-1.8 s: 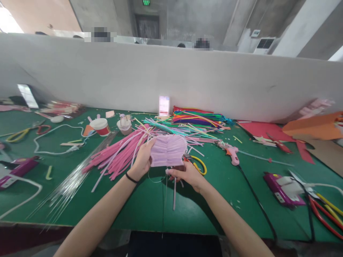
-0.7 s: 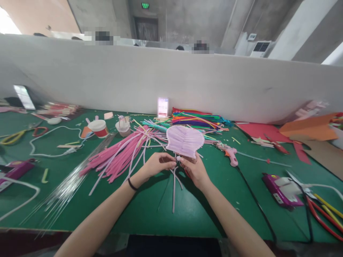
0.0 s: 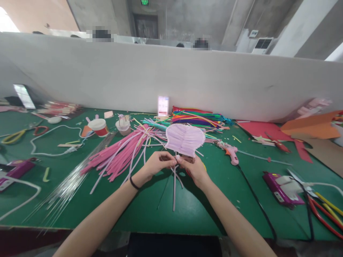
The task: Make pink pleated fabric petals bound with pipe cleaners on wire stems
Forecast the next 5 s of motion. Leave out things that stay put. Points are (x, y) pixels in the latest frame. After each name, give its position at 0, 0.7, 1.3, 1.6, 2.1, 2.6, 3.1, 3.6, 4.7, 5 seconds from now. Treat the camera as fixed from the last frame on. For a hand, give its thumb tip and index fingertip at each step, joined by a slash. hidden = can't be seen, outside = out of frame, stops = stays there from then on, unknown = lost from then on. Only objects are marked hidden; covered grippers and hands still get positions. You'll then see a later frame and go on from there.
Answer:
lilac pleated petal on wire stem: (185, 140) (185, 139) (187, 137) (188, 141) (192, 142) (193, 145) (192, 159) (189, 167) (186, 150) (186, 152)
left hand: (178, 163)/(175, 163) (180, 163)/(177, 164) (177, 157)/(175, 157) (178, 159)/(176, 163) (182, 162)/(177, 165) (182, 163)/(177, 166) (176, 168)/(172, 171) (175, 170)/(170, 173) (175, 162)/(173, 164) (177, 163)/(175, 165)
right hand: (178, 160)/(178, 154) (178, 158)/(179, 154) (184, 154)/(184, 150) (182, 156)/(181, 150) (185, 152)/(186, 148) (192, 148)/(191, 146) (196, 155)/(195, 148) (188, 168)/(186, 153) (188, 156)/(197, 141) (186, 156)/(196, 140)

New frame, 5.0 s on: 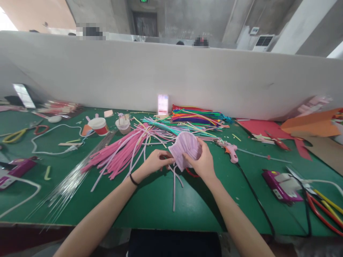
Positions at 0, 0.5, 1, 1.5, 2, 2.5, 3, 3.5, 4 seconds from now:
lilac pleated petal on wire stem: (185, 150) (185, 150) (183, 150) (183, 152) (170, 168) stops
short lilac pipe cleaner piece: hidden hidden hidden hidden (162, 144) (166, 147) (170, 169) (162, 183) (164, 181)
left hand: (176, 161)/(175, 163) (175, 161)/(174, 162) (173, 160)/(172, 162) (170, 156)/(173, 161) (154, 144)/(156, 142) (160, 148)/(159, 150) (167, 168)/(165, 169) (152, 170)/(152, 172) (152, 174)/(151, 173)
right hand: (185, 154)/(196, 139) (188, 153)/(195, 139) (187, 153)/(193, 141) (195, 148)/(193, 142) (183, 156)/(183, 149) (186, 155)/(185, 150) (176, 176)/(175, 175) (178, 190)/(182, 195) (177, 188)/(184, 193)

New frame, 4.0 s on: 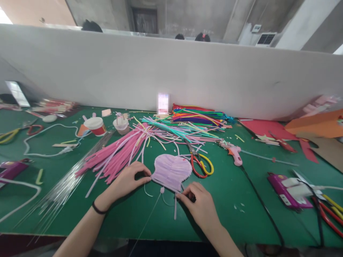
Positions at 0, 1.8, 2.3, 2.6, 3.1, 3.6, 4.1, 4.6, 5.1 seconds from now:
lilac pleated petal on wire stem: (171, 171) hidden (138, 145) (143, 147) (152, 151) (160, 153) (160, 154) (155, 150) (163, 159)
long lilac pipe cleaner piece: (175, 203) (175, 203) (177, 192) (186, 197) (173, 186) (162, 175) (162, 169) (186, 172) (187, 161)
short lilac pipe cleaner piece: (165, 186) (181, 155) (181, 155) (181, 155) (181, 155) hidden hidden hidden hidden
right hand: (179, 194)/(185, 199) (207, 160)/(205, 165) (185, 163)/(183, 162) (188, 176)/(183, 176) (189, 178)/(191, 176) (182, 169)/(183, 171) (178, 167)/(179, 164) (200, 151)/(198, 153) (198, 156)/(197, 160)

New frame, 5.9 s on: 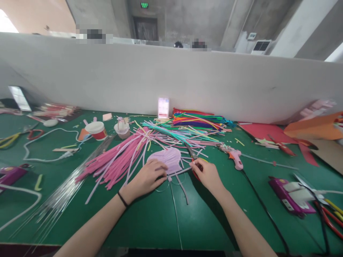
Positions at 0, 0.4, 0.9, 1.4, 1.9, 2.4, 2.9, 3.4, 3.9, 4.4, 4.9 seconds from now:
lilac pleated petal on wire stem: (165, 161) (163, 159) (163, 166) (162, 168) (163, 168) (162, 168) (163, 168) (163, 168) (162, 166) (162, 161) (162, 162)
long lilac pipe cleaner piece: (178, 173) (174, 174) (164, 173) (160, 186) (160, 188) (160, 186) (164, 185) (164, 184) (163, 178) (163, 171) (164, 171)
left hand: (167, 178)/(167, 178) (162, 172)/(164, 173) (161, 169)/(162, 170) (148, 182)/(154, 178) (155, 193)/(158, 189) (153, 181)/(159, 187) (157, 191)/(159, 188) (159, 179)/(158, 180) (166, 175)/(166, 176) (166, 174)/(163, 166) (165, 173)/(166, 171)
right hand: (191, 164)/(192, 169) (185, 171)/(183, 172) (165, 173)/(163, 173) (169, 177)/(167, 173) (170, 175)/(170, 173) (170, 174)/(173, 174) (173, 180)/(175, 179) (172, 176)/(172, 177) (169, 173)/(170, 173) (167, 172)/(166, 174) (166, 170)/(166, 175)

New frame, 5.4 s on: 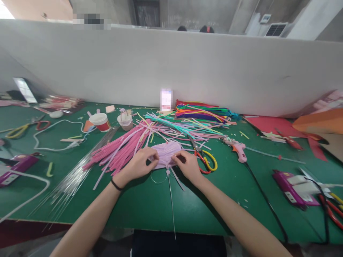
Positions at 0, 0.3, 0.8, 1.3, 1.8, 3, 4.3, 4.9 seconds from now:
lilac pleated petal on wire stem: (166, 154) (164, 148) (164, 147) (168, 140) (162, 143) (159, 140) (162, 141) (178, 136)
long lilac pipe cleaner piece: (166, 166) (165, 157) (166, 155) (169, 150) (165, 158) (164, 156) (165, 157) (175, 150)
left hand: (157, 160)/(158, 162) (152, 157)/(150, 159) (153, 158)/(150, 160) (156, 146)/(145, 139) (166, 156)/(166, 146) (165, 154)/(163, 141) (168, 156)/(167, 144) (162, 151)/(159, 152)
right hand: (173, 157)/(173, 160) (180, 153)/(180, 156) (181, 151)/(184, 155) (183, 149)/(185, 152) (177, 160)/(176, 160) (177, 154)/(176, 155) (169, 158)/(168, 159) (181, 150)/(180, 149)

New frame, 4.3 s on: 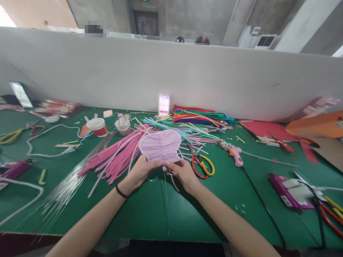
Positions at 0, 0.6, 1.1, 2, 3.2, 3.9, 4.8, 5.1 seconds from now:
lilac pleated petal on wire stem: (160, 146) (175, 141) (175, 141) (172, 142) (161, 147) (157, 146) (149, 175) (149, 175)
long lilac pipe cleaner piece: (163, 162) (173, 155) (172, 156) (171, 158) (166, 163) (164, 160) hidden hidden
left hand: (165, 161)/(165, 149) (159, 156)/(157, 157) (161, 160)/(161, 161) (161, 159)/(157, 152) (167, 162)/(167, 153) (167, 161)/(167, 155) (164, 193)/(174, 175) (166, 193)/(175, 175)
right hand: (167, 163)/(166, 164) (179, 155)/(178, 154) (178, 155)/(178, 154) (176, 157)/(176, 155) (171, 164)/(172, 161) (177, 156)/(179, 157) (171, 173)/(173, 174) (173, 171)/(173, 173)

